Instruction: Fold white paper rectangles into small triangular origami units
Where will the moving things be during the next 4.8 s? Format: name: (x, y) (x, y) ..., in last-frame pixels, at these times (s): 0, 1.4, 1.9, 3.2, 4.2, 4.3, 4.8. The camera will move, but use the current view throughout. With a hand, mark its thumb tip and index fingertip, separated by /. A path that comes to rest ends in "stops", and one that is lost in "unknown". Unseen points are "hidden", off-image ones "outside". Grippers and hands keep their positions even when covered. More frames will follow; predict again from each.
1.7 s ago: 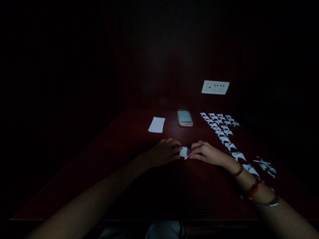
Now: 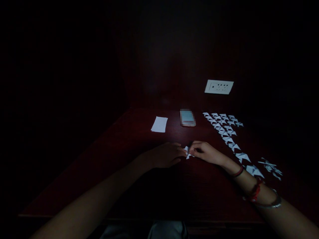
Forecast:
right hand: (191, 153)/(190, 155) (193, 155)/(192, 157) (194, 155)/(191, 156) (195, 159)/(191, 160) stops

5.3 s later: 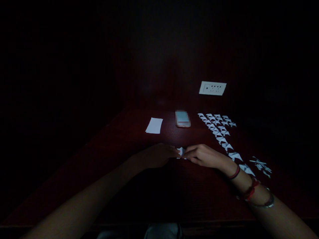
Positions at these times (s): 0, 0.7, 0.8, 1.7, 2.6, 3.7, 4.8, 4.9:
right hand: (190, 158)/(183, 161) (192, 159)/(187, 162) (192, 159)/(188, 162) (188, 158)/(182, 155) (187, 156)/(183, 154) (185, 152)/(179, 151) (184, 149)/(183, 151) (184, 148)/(183, 151)

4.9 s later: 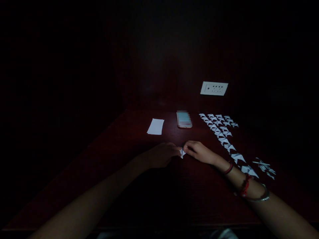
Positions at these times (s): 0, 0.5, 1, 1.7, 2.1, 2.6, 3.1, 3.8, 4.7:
left hand: (170, 156)/(183, 157) (169, 158)/(185, 156) (167, 155)/(182, 156) (172, 158)/(182, 157) (171, 158)/(182, 156) (170, 157)/(182, 158) (169, 157)/(180, 158) (172, 160)/(185, 158) (174, 161)/(187, 158)
right hand: (186, 150)/(185, 153) (186, 150)/(185, 153) (188, 152)/(184, 155) (191, 154)/(182, 156) (192, 156)/(181, 157) (193, 155)/(184, 156) (193, 155)/(185, 157) (189, 151)/(183, 149) (189, 153)/(185, 152)

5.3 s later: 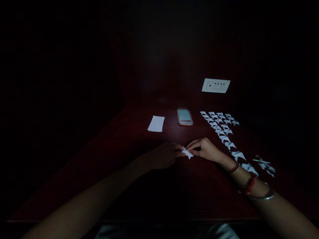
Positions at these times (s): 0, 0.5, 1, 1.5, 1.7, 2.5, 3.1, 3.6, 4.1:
folded white origami unit: (187, 153) (188, 153) (188, 153) (189, 153) (189, 153) (190, 148) (189, 151) (187, 150) (192, 144)
left hand: (174, 159)/(188, 155) (175, 158)/(188, 155) (176, 157)/(188, 155) (179, 157)/(188, 155) (179, 156)/(187, 155) (180, 156)/(189, 153) (180, 155)/(188, 152) (180, 149)/(185, 146) (176, 145)/(181, 142)
right hand: (191, 152)/(185, 152) (192, 153)/(187, 155) (192, 151)/(186, 152) (194, 152)/(188, 153) (196, 153)/(190, 155) (194, 148)/(188, 146) (193, 148)/(189, 151) (190, 154)/(190, 149) (195, 150)/(193, 142)

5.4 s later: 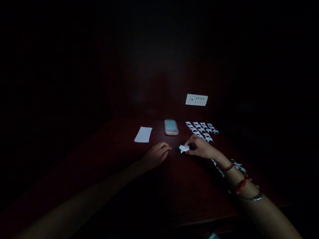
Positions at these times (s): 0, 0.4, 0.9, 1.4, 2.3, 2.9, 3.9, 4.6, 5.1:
folded white origami unit: (184, 149) (218, 140) (213, 144) stops
white paper rectangle: (144, 135) (144, 135) (144, 135) (144, 135) (144, 135) (143, 136) (152, 135) (159, 155) (162, 150)
left hand: (168, 152)/(173, 149) (198, 137)/(202, 133) (200, 139)/(203, 136) (199, 140)/(203, 138) (131, 141)/(135, 136) (130, 141)/(137, 136) (134, 139)/(137, 132) (149, 153)/(152, 148) (150, 154)/(153, 144)
right hand: (188, 153)/(185, 146) (222, 140)/(219, 137) (217, 146)/(213, 142) (219, 145)/(214, 141) (143, 143)/(143, 137) (141, 143)/(143, 138) (160, 132)/(159, 134) (171, 148)/(167, 143) (174, 143)/(173, 144)

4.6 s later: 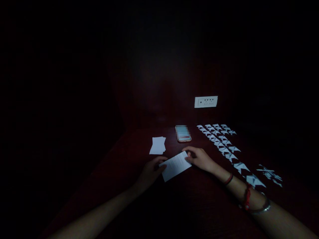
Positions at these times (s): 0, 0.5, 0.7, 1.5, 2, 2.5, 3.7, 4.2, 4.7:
white paper rectangle: (175, 166) (178, 160) (183, 163) (185, 175) (188, 173) (188, 174) (188, 178) (190, 180) (190, 181)
left hand: (166, 165)/(168, 160) (167, 167)/(168, 156) (173, 181)/(178, 172) (174, 189)/(181, 179) (175, 188)/(181, 175) (175, 187)/(181, 175) (172, 183)/(176, 174) stops
right hand: (187, 158)/(182, 152) (190, 152)/(190, 154) (191, 154)/(188, 151) (185, 158)/(184, 151) (183, 165)/(180, 159) (183, 164)/(180, 161) (184, 173)/(177, 173) (187, 174)/(179, 177) (188, 175)/(181, 178)

